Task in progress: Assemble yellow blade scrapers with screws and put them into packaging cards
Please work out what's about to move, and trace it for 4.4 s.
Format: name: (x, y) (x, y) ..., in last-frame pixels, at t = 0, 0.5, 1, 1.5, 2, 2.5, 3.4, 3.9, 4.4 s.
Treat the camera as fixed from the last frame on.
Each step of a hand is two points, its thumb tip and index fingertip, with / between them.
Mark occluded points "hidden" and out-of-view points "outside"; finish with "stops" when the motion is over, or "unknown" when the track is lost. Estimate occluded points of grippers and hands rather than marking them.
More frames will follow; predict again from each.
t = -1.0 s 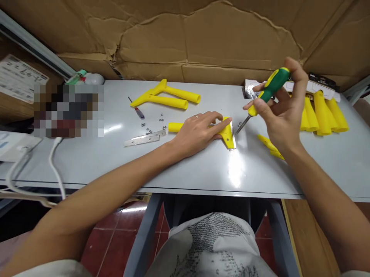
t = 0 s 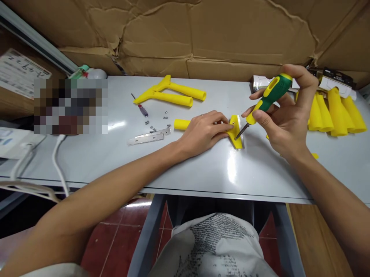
green and yellow screwdriver: (266, 103) (255, 109) (254, 106) (258, 105) (262, 103) (270, 103) (261, 107) (264, 104) (260, 105)
left hand: (228, 132)/(231, 128) (229, 132)/(231, 130) (225, 131)/(233, 128) (230, 131)/(236, 129) (231, 132)/(222, 122) (230, 130)/(217, 128) (228, 131)/(227, 128) (225, 129)/(223, 126) (225, 131)/(220, 127)
right hand: (251, 122)/(280, 75) (249, 133)/(269, 76) (246, 137)/(270, 77) unknown

